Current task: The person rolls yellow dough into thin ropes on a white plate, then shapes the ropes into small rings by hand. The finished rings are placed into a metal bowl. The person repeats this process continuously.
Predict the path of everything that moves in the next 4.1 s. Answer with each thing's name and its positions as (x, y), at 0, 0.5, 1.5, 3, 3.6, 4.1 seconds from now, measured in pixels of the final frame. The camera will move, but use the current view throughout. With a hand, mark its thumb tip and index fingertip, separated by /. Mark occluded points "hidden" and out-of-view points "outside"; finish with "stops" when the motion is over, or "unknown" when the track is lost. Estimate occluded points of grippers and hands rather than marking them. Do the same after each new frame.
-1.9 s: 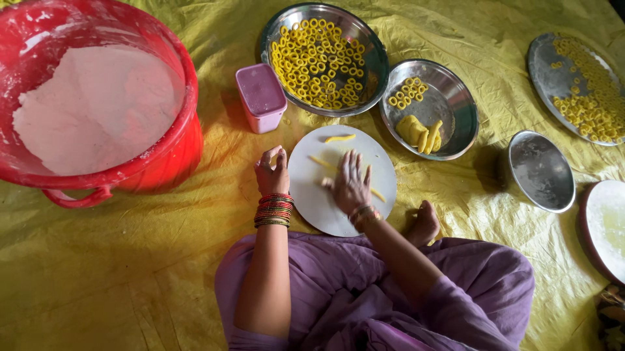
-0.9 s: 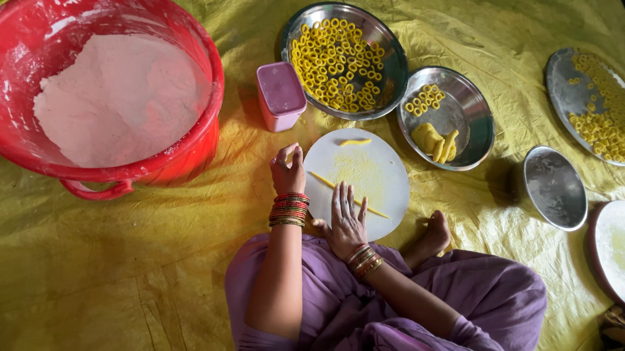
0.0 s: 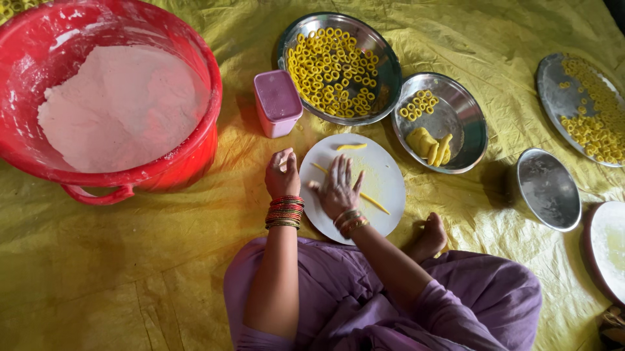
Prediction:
long yellow dough rope: (352, 189) (337, 202) (356, 200) (358, 210) (356, 212) (351, 206)
left hand: (292, 153)/(290, 148) (297, 181)/(303, 175) (360, 194)/(358, 188) (361, 192)/(377, 175) (353, 190)/(364, 174) (351, 185)/(349, 168)
right hand: (308, 185)/(336, 158) (369, 210)/(375, 187) (348, 215)/(351, 200) (365, 198)/(359, 194) (365, 198)/(357, 194) (360, 201)/(354, 190)

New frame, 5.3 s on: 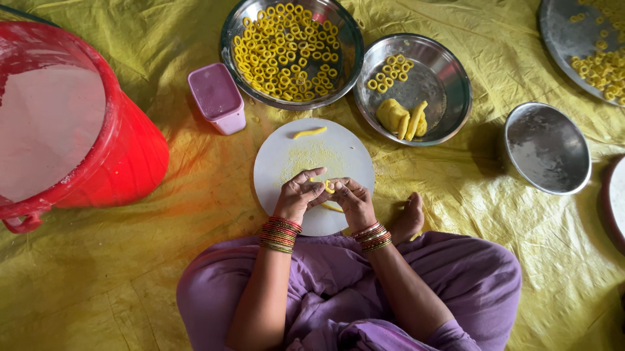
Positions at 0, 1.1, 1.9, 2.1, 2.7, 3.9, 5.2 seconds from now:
long yellow dough rope: (331, 207) (331, 207) (331, 207) (331, 207) (331, 207) (331, 207) (338, 177)
small yellow dough ring: (329, 186) (329, 194) (331, 191) (350, 172) (395, 66) (377, 77) (377, 77)
left hand: (322, 185)/(324, 170) (327, 197)/(324, 180) (320, 187)/(322, 180) (316, 180)/(319, 176) (313, 168)/(314, 164) (304, 167)/(305, 160) (322, 183)/(326, 169)
right hand: (340, 186)/(330, 184) (339, 197)/(335, 190) (340, 193)/(337, 187) (358, 176)/(357, 167) (394, 73)/(393, 68) (333, 201)/(336, 188) (344, 173)/(337, 167)

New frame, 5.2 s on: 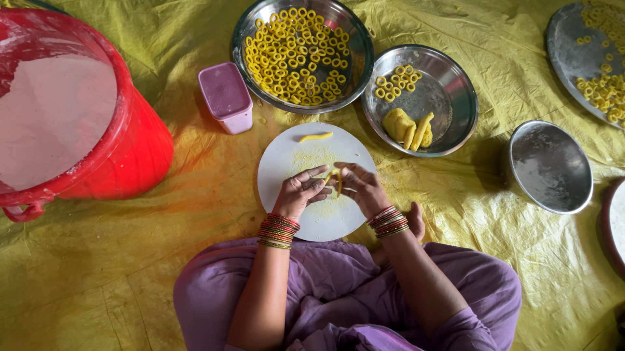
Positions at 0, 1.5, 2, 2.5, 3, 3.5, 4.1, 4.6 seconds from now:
long yellow dough rope: (338, 178) (330, 186) (332, 189) (316, 199) (324, 205) stops
small yellow dough ring: hidden hidden (309, 172) (306, 167) (326, 176) stops
left hand: (322, 183)/(326, 170) (315, 182)/(323, 156) (305, 181)/(309, 154) (308, 173)/(298, 156) (314, 173)/(318, 160) stops
right hand: (344, 174)/(337, 168) (332, 185)/(325, 180) (331, 184)/(325, 179) (317, 202)/(314, 191) (338, 173)/(326, 176) (337, 177)/(331, 177) (338, 177)/(332, 176) (341, 174)/(337, 174)

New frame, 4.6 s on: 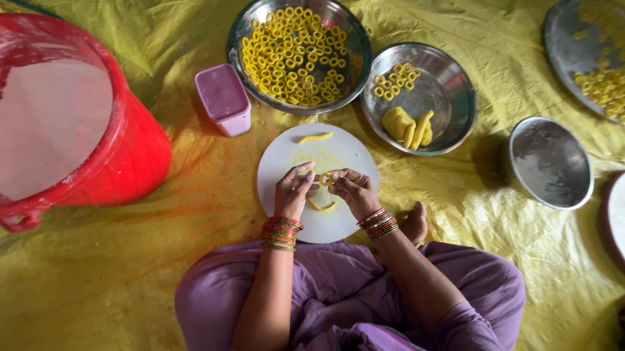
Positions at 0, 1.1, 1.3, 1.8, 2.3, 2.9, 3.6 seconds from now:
long yellow dough rope: (321, 209) (321, 209) (321, 209) (321, 209) (328, 204) (329, 191) (334, 176)
small yellow dough ring: (325, 179) (387, 66) stops
left hand: (312, 175)/(312, 165) (301, 167)/(297, 159) (301, 168)/(298, 160) (299, 170)/(297, 161) (311, 188)/(314, 188) (321, 196)/(320, 189) (327, 181)/(328, 172)
right hand: (337, 176)/(333, 176) (389, 68)/(390, 65) (389, 69)/(390, 68) (396, 91)/(393, 92) (342, 210)/(341, 196) (345, 191)/(344, 183) (342, 192)/(339, 190)

